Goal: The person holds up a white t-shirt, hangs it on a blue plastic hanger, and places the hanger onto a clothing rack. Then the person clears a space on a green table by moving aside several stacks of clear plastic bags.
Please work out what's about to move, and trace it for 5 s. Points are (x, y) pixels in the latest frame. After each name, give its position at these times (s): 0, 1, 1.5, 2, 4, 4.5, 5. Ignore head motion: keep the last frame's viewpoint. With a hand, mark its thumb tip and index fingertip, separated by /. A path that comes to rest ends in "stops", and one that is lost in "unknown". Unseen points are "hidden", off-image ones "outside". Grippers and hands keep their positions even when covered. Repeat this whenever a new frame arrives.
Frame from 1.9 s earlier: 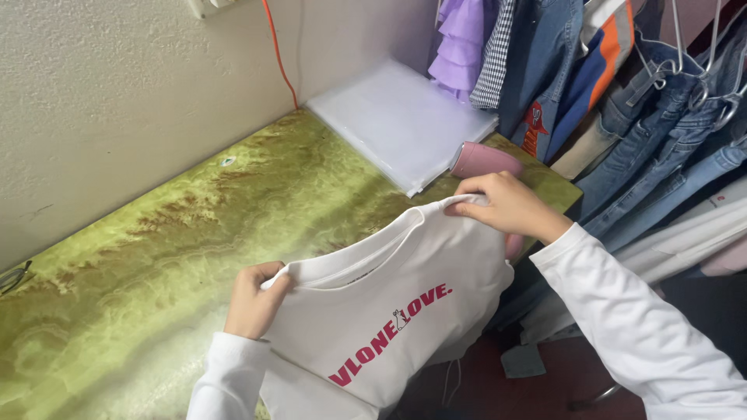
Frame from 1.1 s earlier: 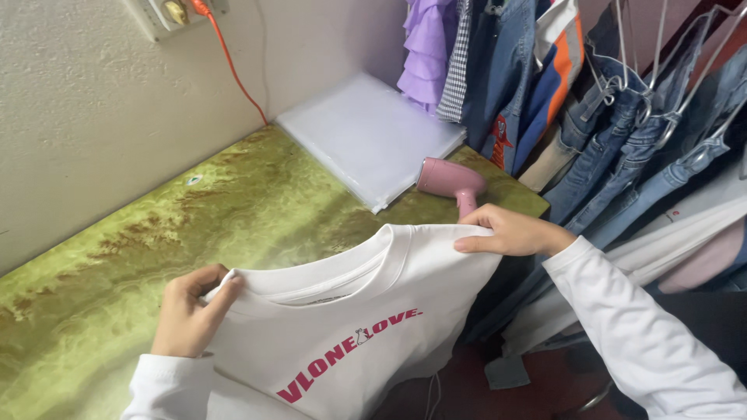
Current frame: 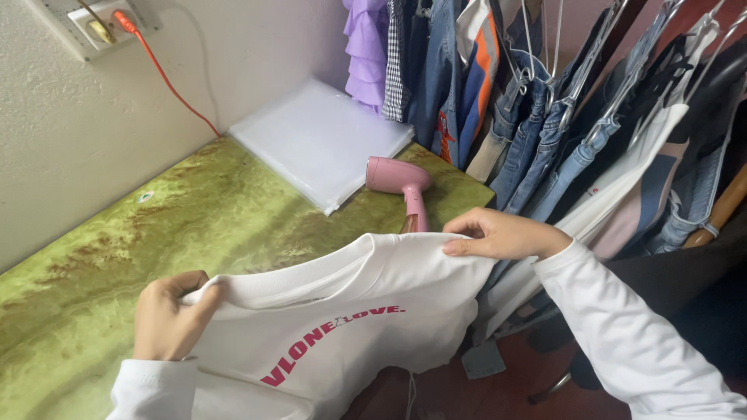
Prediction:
white t-shirt with pink lettering: (336, 322) (350, 307) (357, 311) (348, 309) outside outside outside
left hand: (220, 294)/(198, 318) (203, 261)/(199, 244) (234, 299)/(242, 270) (224, 293)/(232, 276) outside unknown
right hand: (443, 257)/(453, 270) (459, 276)/(461, 280) (454, 240)/(450, 244) (447, 228)/(443, 231) unknown

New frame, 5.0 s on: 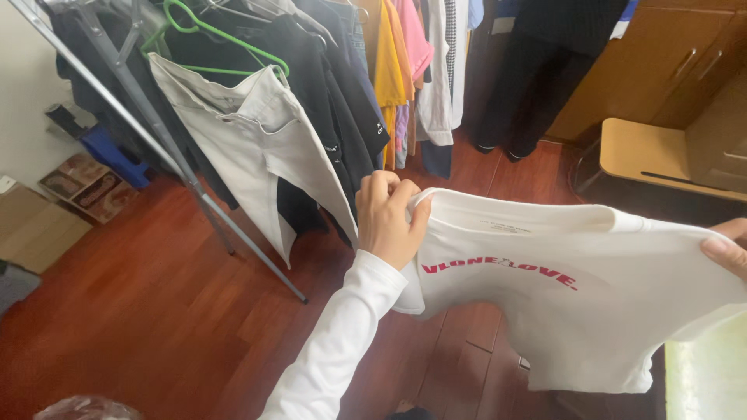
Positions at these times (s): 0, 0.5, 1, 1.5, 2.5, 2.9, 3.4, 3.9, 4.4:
white t-shirt with pink lettering: (554, 286) (434, 237) (360, 192) (324, 143) (345, 123) (341, 124) (340, 117) stops
left hand: (427, 203)/(416, 210) (321, 187)/(315, 204) (310, 143)/(304, 157) (318, 103)/(315, 98) (316, 98)/(307, 75) (313, 98)/(308, 79) (317, 90)/(314, 72) stops
right hand: (706, 245)/(697, 251) (539, 172)/(536, 186) (412, 136)/(419, 145) (339, 87)/(316, 64) (321, 54)/(308, 50) (345, 11)/(339, 8) (351, 9)/outside (364, 15)/(360, 3) outside

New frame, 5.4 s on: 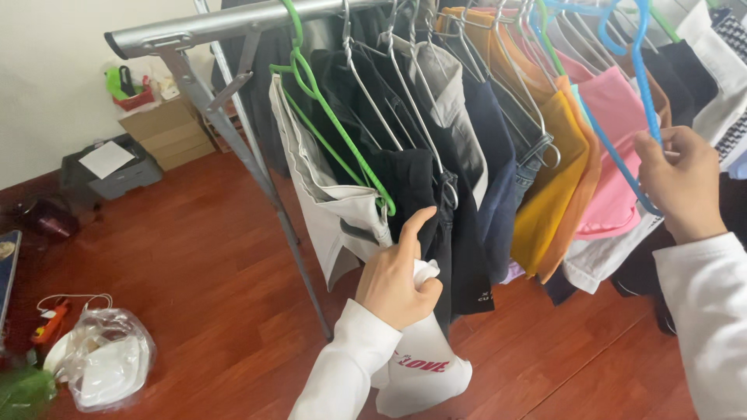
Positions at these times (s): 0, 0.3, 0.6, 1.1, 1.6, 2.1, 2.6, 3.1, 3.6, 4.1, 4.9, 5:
white t-shirt with pink lettering: (420, 354) (417, 370) (425, 395) outside outside outside outside outside hidden hidden hidden hidden
blue plastic hanger: (619, 87) (624, 133) (642, 188) outside outside outside hidden hidden hidden hidden hidden hidden
left hand: (420, 287)/(432, 216) (424, 297)/(453, 233) (425, 315)/(461, 271) outside outside unknown
right hand: (642, 142)/(647, 157) (651, 206)/(657, 228) (674, 260)/(677, 277) outside outside outside outside unknown

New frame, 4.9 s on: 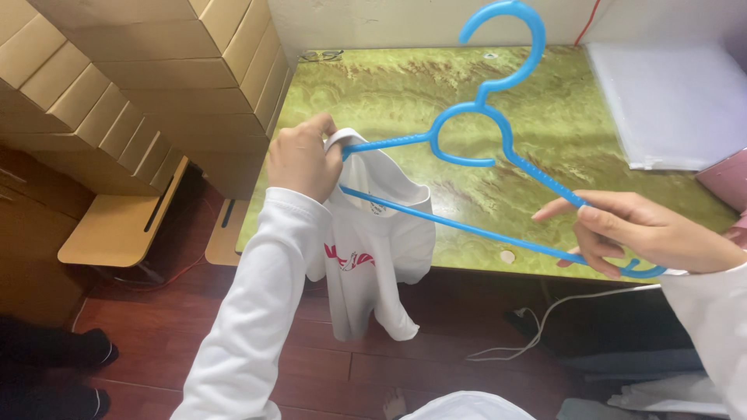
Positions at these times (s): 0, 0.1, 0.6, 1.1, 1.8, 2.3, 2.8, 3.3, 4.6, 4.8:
white t-shirt with pink lettering: (368, 245) (371, 244) (384, 235) (384, 226) (390, 234) (415, 254) (444, 279) (467, 266) (569, 342) (602, 372)
blue plastic hanger: (469, 163) (455, 165) (430, 168) (468, 157) (405, 102) (359, 156) (486, 183) (517, 173) (580, 234) (659, 272)
left hand: (340, 144)/(330, 149) (347, 145)/(338, 152) (385, 125)/(375, 144) (384, 142)/(329, 151) (323, 118)/(273, 151) (300, 168)/(264, 192) (409, 194)/(364, 207) (376, 203)/(335, 208) (432, 222)/(412, 218) (497, 229)/(468, 222)
right hand: (581, 219)/(538, 228) (563, 222)/(520, 229) (533, 221)/(509, 242) (617, 196)/(555, 232) (524, 216)/(521, 204) (637, 233)/(621, 245) (545, 223)/(548, 207) (608, 196)/(615, 188) outside/(693, 357) outside

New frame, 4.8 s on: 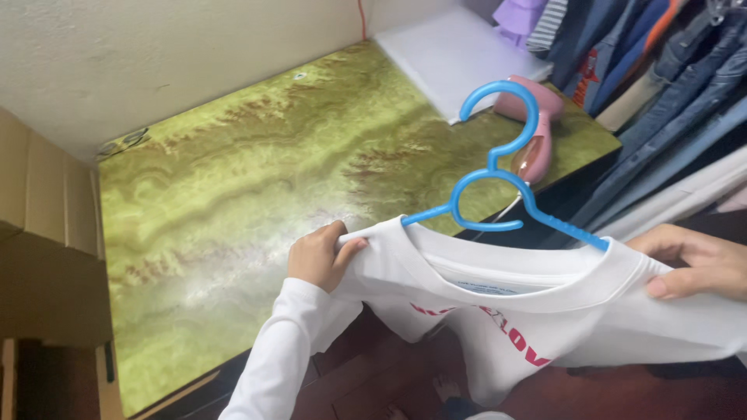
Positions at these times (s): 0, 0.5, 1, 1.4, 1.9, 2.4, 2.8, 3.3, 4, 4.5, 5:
white t-shirt with pink lettering: (496, 321) (657, 318) outside outside (737, 195) (709, 157) outside outside outside (711, 143) (686, 115)
blue plastic hanger: (490, 218) (703, 171) outside outside (726, 94) outside outside outside outside outside outside
bunch of blue jeans on metal hangers: (671, 76) (671, 76) (671, 76) (671, 76) (671, 76) (671, 76) (711, 51) (700, 38) (701, 37) (700, 37) (705, 29)
left hand: (363, 248)/(339, 253) (526, 229)/(509, 194) (674, 204)/(662, 185) (704, 144)/(690, 132) (685, 75)/(686, 71) (701, 68)/(727, 61) (732, 70)/outside (733, 56)/(735, 26) (724, 52)/(721, 43) (708, 51)/(714, 45) (701, 51)/(703, 49)

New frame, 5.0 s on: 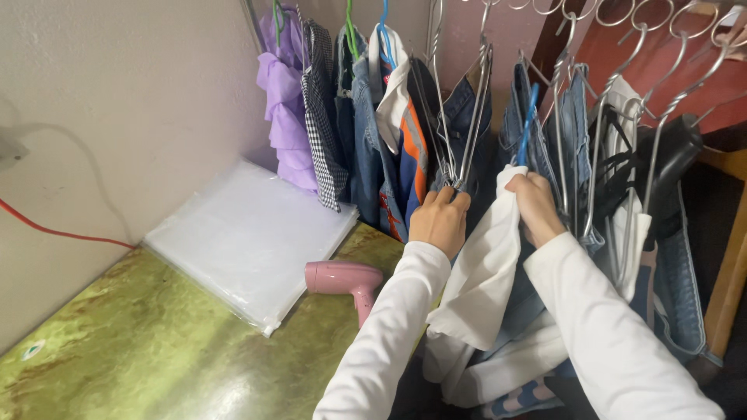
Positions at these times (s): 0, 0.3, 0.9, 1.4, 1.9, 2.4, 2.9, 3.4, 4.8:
white t-shirt with pink lettering: (484, 274) (500, 248) (496, 226) (496, 232) (509, 205) (492, 208) (496, 211) (500, 216) (494, 242)
blue plastic hanger: (524, 146) (527, 104) (509, 91) (514, 94) (522, 90) (504, 92) (504, 93) (506, 92) (506, 99)
bunch of blue jeans on metal hangers: (458, 175) (455, 174) (455, 175) (454, 177) (454, 177) (460, 181) (458, 185) (463, 199) (463, 199)
left hand: (462, 219)/(463, 218) (465, 222)/(460, 220) (468, 219)/(466, 218) (472, 219)/(468, 218) (469, 218)/(465, 215) (484, 220)/(481, 218) (484, 228)/(485, 221) (489, 267)/(497, 254) outside/(307, 419)
right hand: (508, 193)/(508, 190) (519, 173)/(516, 163) (499, 150)/(505, 138) (516, 167)/(522, 145) (525, 168)/(530, 145) (491, 205)/(495, 165) (494, 237)/(504, 184) (506, 263)/(508, 196) (415, 360)/(409, 335)

